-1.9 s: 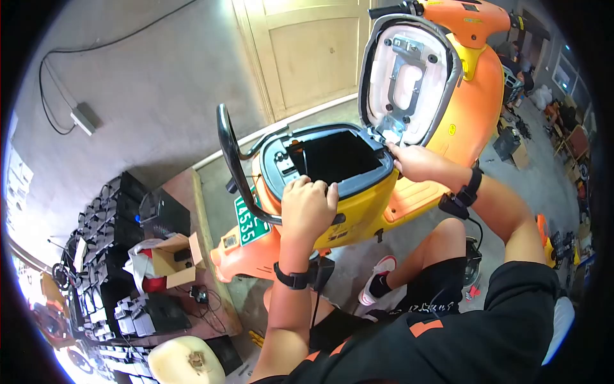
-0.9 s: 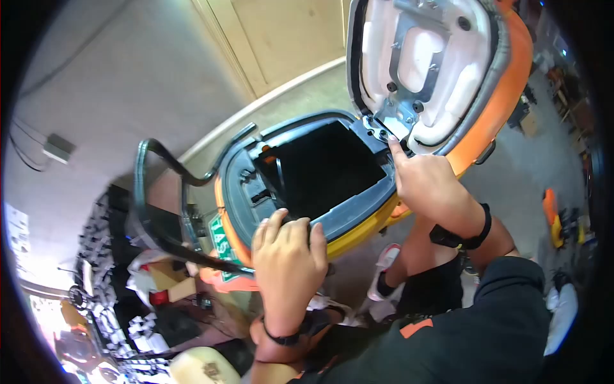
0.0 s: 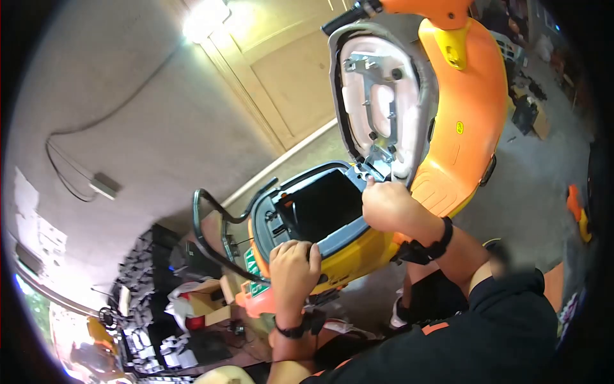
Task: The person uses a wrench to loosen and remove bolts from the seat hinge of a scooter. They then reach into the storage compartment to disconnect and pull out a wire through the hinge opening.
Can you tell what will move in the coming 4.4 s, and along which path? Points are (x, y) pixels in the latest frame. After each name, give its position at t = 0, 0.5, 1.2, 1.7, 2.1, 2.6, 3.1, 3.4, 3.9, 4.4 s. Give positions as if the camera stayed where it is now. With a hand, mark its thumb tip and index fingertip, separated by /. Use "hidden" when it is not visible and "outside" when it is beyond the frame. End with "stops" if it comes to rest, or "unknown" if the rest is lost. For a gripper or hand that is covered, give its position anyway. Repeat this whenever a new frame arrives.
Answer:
small metal wrench: (367, 176) (369, 184) (371, 188) (356, 180) (357, 187) (348, 182) (351, 174) (364, 171) (365, 175) (361, 180)
left hand: (314, 247)/(310, 247) (314, 244)/(304, 246) (309, 243)/(303, 243) (310, 243)/(306, 246) (336, 230)/(330, 238) stops
right hand: (373, 206)/(373, 190) (366, 203)/(368, 198) (353, 203)/(360, 206) (327, 216)/(329, 212) (332, 217)/(338, 210) (317, 202)/(313, 194) (309, 191)/(310, 186) (308, 196)/(313, 192) (359, 217)/(380, 215) (370, 215)/(387, 214)

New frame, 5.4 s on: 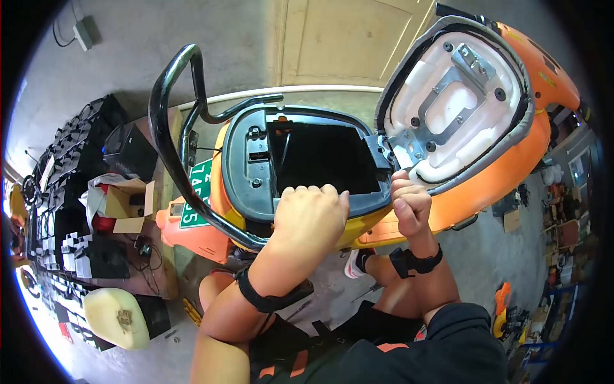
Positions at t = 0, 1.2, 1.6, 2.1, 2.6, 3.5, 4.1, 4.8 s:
small metal wrench: (392, 160) (395, 158) (389, 154) (416, 163) (409, 163) (398, 160) (395, 160) (399, 156)
left hand: (344, 195)/(324, 206) (345, 194)/(327, 203) (333, 200)/(322, 202) (341, 196)/(321, 205) (344, 193)/(325, 204) (345, 194)/(328, 204) (345, 194)/(329, 202) (346, 200)/(331, 199)
right hand: (397, 199)/(404, 210) (384, 174)/(389, 197) (338, 157)/(343, 175) (368, 171)/(373, 192) (386, 199)/(404, 209) (390, 192)/(397, 207) (373, 173)/(382, 196) (349, 165)/(357, 185)

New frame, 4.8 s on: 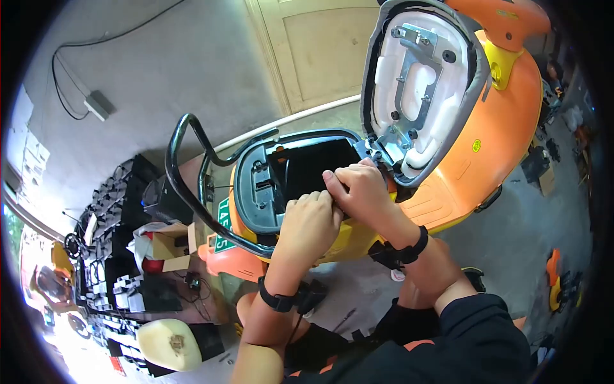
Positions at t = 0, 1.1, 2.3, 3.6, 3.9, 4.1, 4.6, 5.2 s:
small metal wrench: (372, 154) (374, 158) (373, 156) (371, 162) (376, 159) (377, 160) (381, 158) (387, 158)
left hand: (335, 204)/(324, 206) (330, 207)/(314, 216) (333, 202)/(319, 211) stops
right hand: (326, 174)/(343, 189) (369, 194)/(387, 201) (351, 173)/(366, 191) (360, 204)/(375, 208) (374, 192)/(385, 200) (380, 192)/(388, 203) (401, 179)/(392, 197) (411, 182)/(398, 193)

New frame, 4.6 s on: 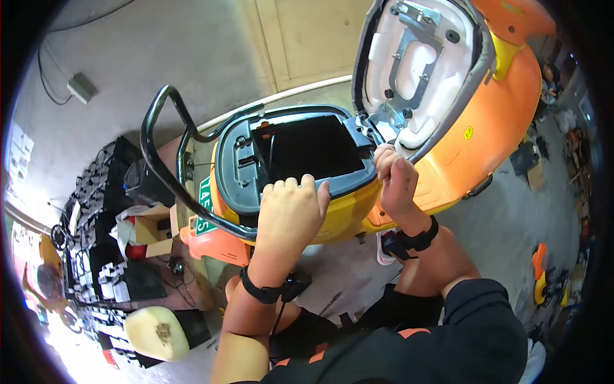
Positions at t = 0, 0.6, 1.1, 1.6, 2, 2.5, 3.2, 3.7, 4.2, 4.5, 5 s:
small metal wrench: (375, 134) (382, 135) (377, 136) (364, 137) (370, 138) (372, 134) (363, 133) (367, 139) (365, 139) (358, 138) (363, 137)
left hand: (324, 186)/(305, 192) (324, 185)/(306, 188) (333, 188)/(306, 188) (335, 198)/(306, 179) (337, 201)/(313, 177) (336, 199)/(309, 179) (333, 200)/(308, 180) (333, 199)/(307, 179) (334, 200)/(309, 178) (334, 198)/(310, 174) (332, 200)/(313, 174)
right hand: (397, 158)/(385, 177) (406, 162)/(392, 173) (387, 165)/(380, 175) (377, 159)/(370, 167) (357, 160)/(360, 171) (385, 150)/(377, 169) (370, 166)/(378, 177) (379, 167)/(380, 182) (360, 168)/(364, 181) (355, 156)/(358, 173) (329, 164)/(335, 169)

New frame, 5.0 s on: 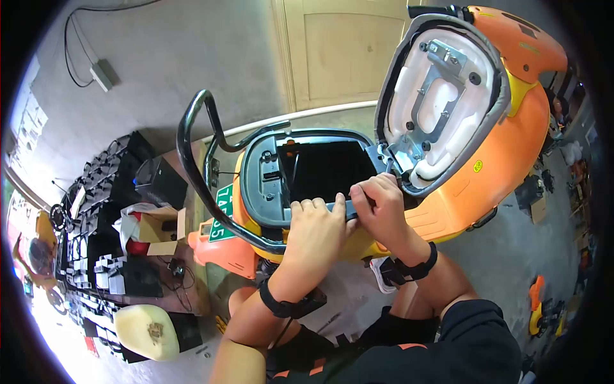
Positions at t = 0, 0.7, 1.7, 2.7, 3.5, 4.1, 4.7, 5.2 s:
left hand: (351, 221)/(336, 195) (350, 225)/(319, 212) stops
right hand: (354, 187)/(358, 193) (396, 201)/(395, 209) (412, 181)/(403, 198) (411, 183)/(400, 182) (415, 182)/(406, 177) (416, 178)/(408, 177) (413, 171)/(407, 175) (412, 176)/(406, 181)

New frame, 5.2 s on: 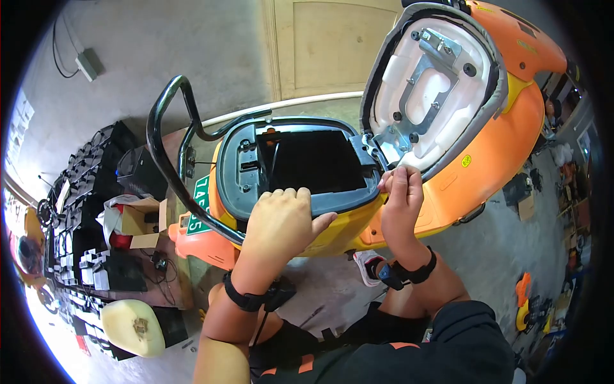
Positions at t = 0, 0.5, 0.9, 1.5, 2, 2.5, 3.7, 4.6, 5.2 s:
small metal wrench: (380, 158) (378, 158) (391, 160) (397, 162) (378, 159) (395, 157) (384, 138) (339, 134) (315, 136)
left hand: (331, 216)/(299, 208) (330, 215)/(302, 205) (332, 216)/(305, 199) (332, 216)/(305, 197) (331, 217)/(307, 196) (334, 216)/(308, 196) (332, 215)/(305, 205) (331, 215)/(304, 204) (332, 215)/(308, 194)
right hand: (399, 169)/(392, 173) (394, 167)/(387, 169) (387, 173)/(384, 171) (389, 183)/(384, 182) (365, 172)/(365, 177) (401, 163)/(389, 168) (407, 128)/(397, 133) (336, 141)/(338, 125) (324, 136)/(313, 130)

